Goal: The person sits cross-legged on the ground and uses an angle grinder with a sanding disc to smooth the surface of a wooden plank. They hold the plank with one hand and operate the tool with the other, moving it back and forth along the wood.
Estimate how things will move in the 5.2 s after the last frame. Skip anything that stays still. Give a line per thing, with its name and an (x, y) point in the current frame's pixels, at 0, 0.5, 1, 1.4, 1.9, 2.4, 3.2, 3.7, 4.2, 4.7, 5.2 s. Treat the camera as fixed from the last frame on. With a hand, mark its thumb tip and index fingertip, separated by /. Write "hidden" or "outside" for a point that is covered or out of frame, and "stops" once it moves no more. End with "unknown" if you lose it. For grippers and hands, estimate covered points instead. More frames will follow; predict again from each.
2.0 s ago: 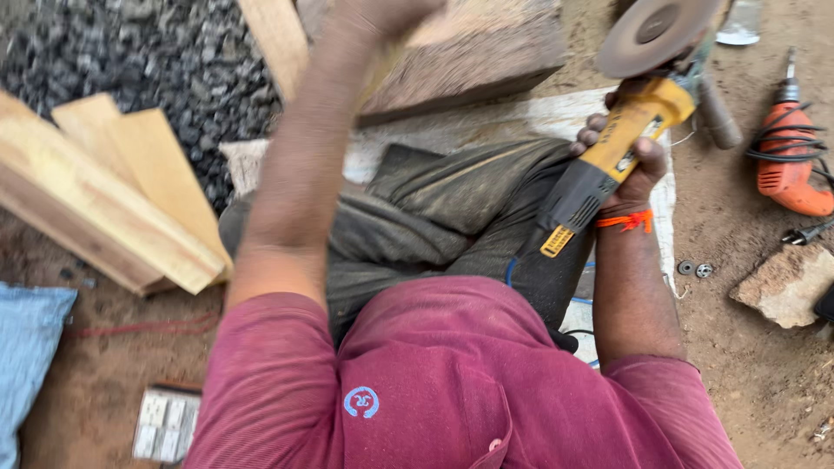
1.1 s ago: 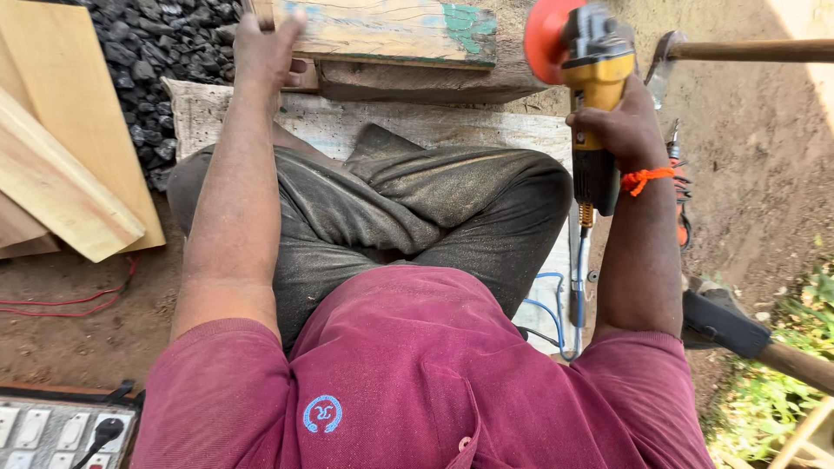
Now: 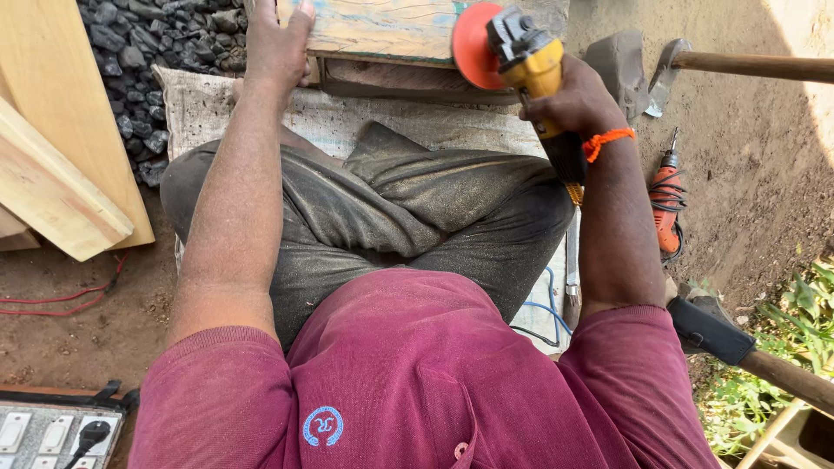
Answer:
yellow angle grinder with orange disc: (540, 86) (526, 67) (526, 69) (530, 94) (526, 76) (488, 42) (534, 90) (543, 94) (481, 61) (460, 44) (562, 67)
short wooden plank with paint traces: (388, 29) (380, 27) (382, 26) (394, 25) (391, 25) (368, 23) (391, 27) (395, 25) (374, 28) (353, 20) (395, 25)
left hand: (305, 14)/(286, 0) (304, 15)/outside (306, 12)/outside (308, 11)/(288, 0) (306, 2)/outside (288, 1)/outside (292, 8)/outside (290, 3)/(301, 3) outside outside/(295, 2) outside/(306, 9)
right hand: (530, 115)/(545, 77) (517, 96)/(527, 57) (521, 102)/(533, 64) (522, 129)/(532, 88) (513, 112)/(524, 67) (479, 82)/(485, 37) (526, 122)/(541, 77) (531, 126)/(543, 78) (475, 101)/(479, 53) (453, 83)/(457, 33) (546, 94)/(553, 62)

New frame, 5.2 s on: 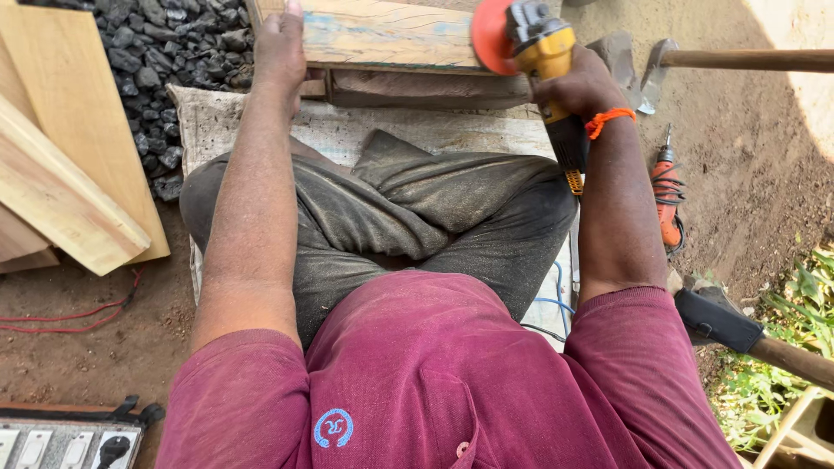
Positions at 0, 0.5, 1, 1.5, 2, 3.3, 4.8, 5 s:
yellow angle grinder with orange disc: (550, 70) (557, 84) (550, 111) (548, 66) (550, 78) (530, 79) (487, 69) (534, 92)
left hand: (288, 8)/(300, 23) (304, 13)/(299, 26) (303, 13)/(300, 27) (305, 11)/(302, 27) (304, 12)/(299, 26) (300, 10)/(294, 24) stops
right hand: (536, 96)/(541, 66) (546, 107)/(550, 76) (542, 138)/(548, 100) (538, 92)/(551, 61) (535, 108)/(545, 77) (517, 110)/(529, 72) (484, 108)/(492, 61) (517, 122)/(530, 81)

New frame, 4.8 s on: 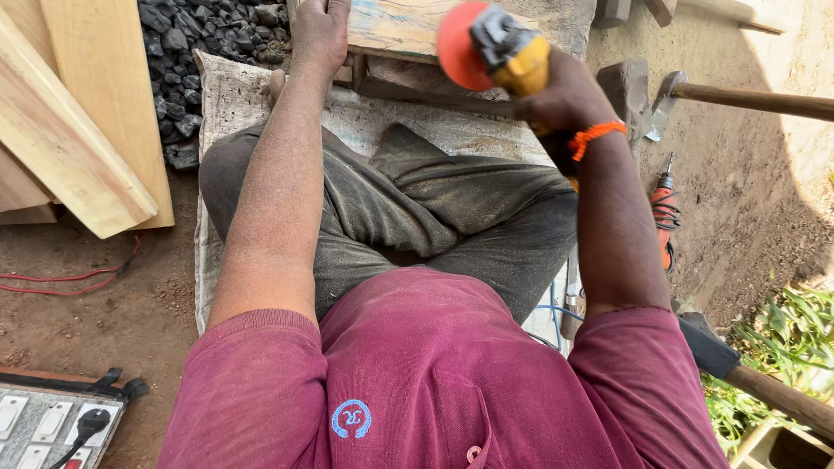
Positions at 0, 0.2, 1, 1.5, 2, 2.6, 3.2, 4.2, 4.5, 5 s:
yellow angle grinder with orange disc: (526, 76) (569, 105) (563, 101) (529, 48) (600, 82) (613, 153) (614, 155) (614, 146) (612, 141) (622, 153)
short wooden plank with paint traces: (420, 29) (428, 32) (428, 30) (424, 28) (436, 28) (442, 14) outside (455, 31) stops
left hand: outside/(341, 2) outside/(329, 1) outside outside/(339, 20) outside/(339, 12) (342, 1)/outside (343, 9)/outside (365, 70)/outside (378, 195)/(349, 166) (444, 226)/(436, 190)
right hand: (518, 115)/(531, 68) (549, 132)/(564, 93) (546, 133)/(563, 92) (519, 86)/(523, 53) (582, 95)/(590, 76) (626, 159)/(607, 125) (634, 161)/(603, 126) (620, 151)/(601, 121) (617, 146)/(596, 120) (629, 156)/(604, 134)

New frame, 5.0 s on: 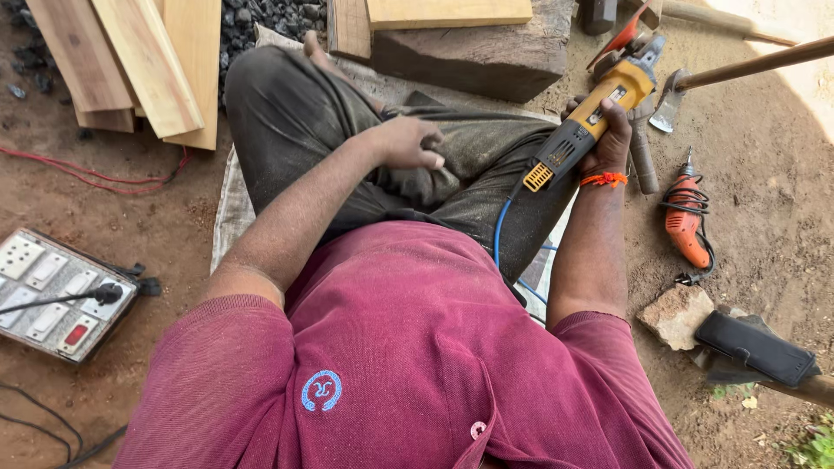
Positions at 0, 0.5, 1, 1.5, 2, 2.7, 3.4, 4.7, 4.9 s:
yellow angle grinder with orange disc: (602, 107) (605, 86) (569, 110) (613, 68) (545, 63) (540, 59) (527, 53) (475, 51) (470, 54)
left hand: (439, 169)/(436, 146) (548, 140)/(536, 116) (545, 162)/(543, 140) (406, 122)/(386, 99) (376, 76)/(361, 36) (393, 69)/(372, 48) (405, 70)/(391, 43) (407, 68)/(397, 56) (407, 70)/(398, 57)
right hand: (607, 104)/(585, 96) (615, 83)/(591, 67) (579, 107)/(569, 83) (597, 77)/(606, 49) (533, 82)/(552, 57) (527, 76)/(544, 48) (511, 75)/(530, 41) (466, 76)/(480, 37) (465, 78)/(479, 40)

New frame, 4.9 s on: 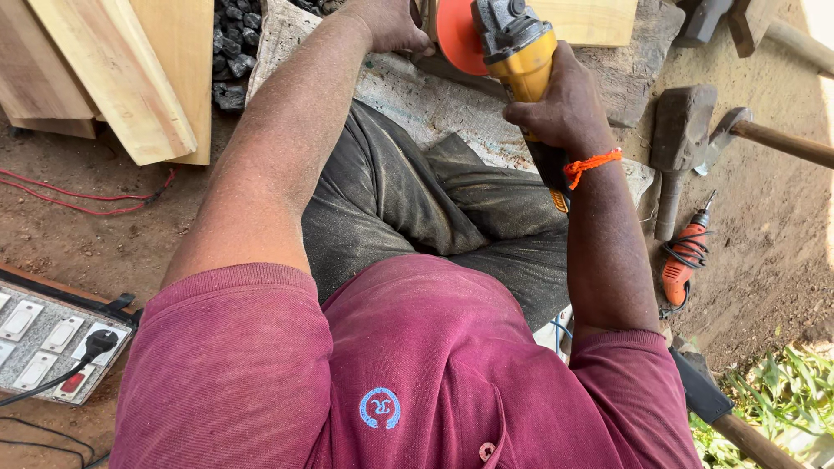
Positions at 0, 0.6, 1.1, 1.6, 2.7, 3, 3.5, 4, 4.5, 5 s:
yellow angle grinder with orange disc: (526, 78) (582, 71) (566, 52) (542, 45) (613, 89) (560, 77) (599, 59) (537, 34) (645, 109) (606, 91)
short wooden plank with paint traces: (577, 21) (577, 21) (577, 21) (577, 21) (577, 21) (577, 21) (577, 21) (577, 21) (536, 12) (522, 13)
left hand: (432, 55)/(421, 26) (432, 55)/(416, 7) (430, 53)/outside (431, 55)/outside (431, 51)/outside (431, 48)/outside (428, 52)/outside (428, 51)/outside (441, 4)/outside outside
right hand: (512, 114)/(542, 59) (561, 100)/(591, 55) (545, 85)/(574, 34) (527, 84)/(557, 31) (583, 115)/(605, 75) (541, 111)/(568, 61) (573, 89)/(593, 53) (525, 76)/(547, 25) (618, 119)/(634, 91) (585, 115)/(606, 83)

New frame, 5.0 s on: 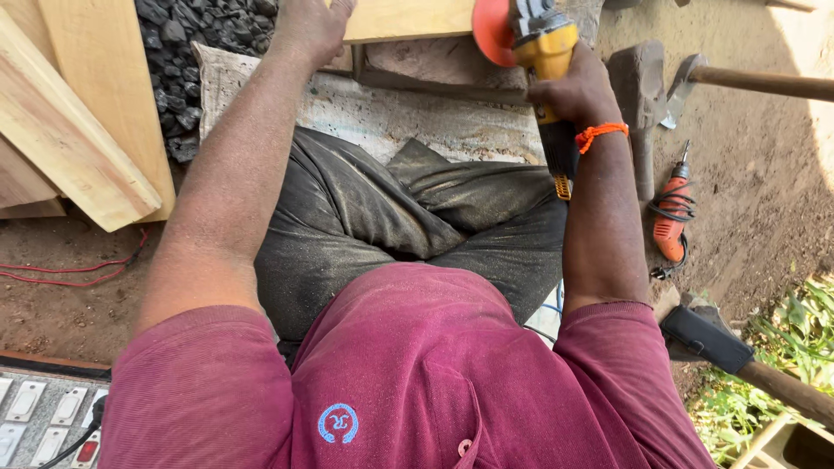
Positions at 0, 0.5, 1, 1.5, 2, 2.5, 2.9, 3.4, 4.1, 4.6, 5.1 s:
yellow angle grinder with orange disc: (550, 68) (511, 71) (518, 49) (548, 43) (520, 50) (574, 47) (588, 93) (556, 63) (496, 33) (534, 62) (593, 62)
short wooden plank with paint traces: (424, 17) (410, 17) (411, 11) (429, 9) (432, 4) (460, 10) (457, 11) (450, 13) (411, 10) (450, 16) (479, 10)
left hand: outside (354, 1)/outside (358, 5)/outside (360, 4)/outside (358, 3)/outside (360, 11)/outside (358, 8)/outside (357, 10)/outside outside stops
right hand: (535, 95)/(549, 60) (505, 104)/(522, 61) (504, 80)/(519, 42) (527, 73)/(540, 39) (506, 83)/(521, 42) (553, 75)/(568, 51) (569, 116)/(583, 85) (544, 93)/(562, 59) (488, 76)/(507, 26) (524, 90)/(541, 55) (572, 88)/(594, 64)

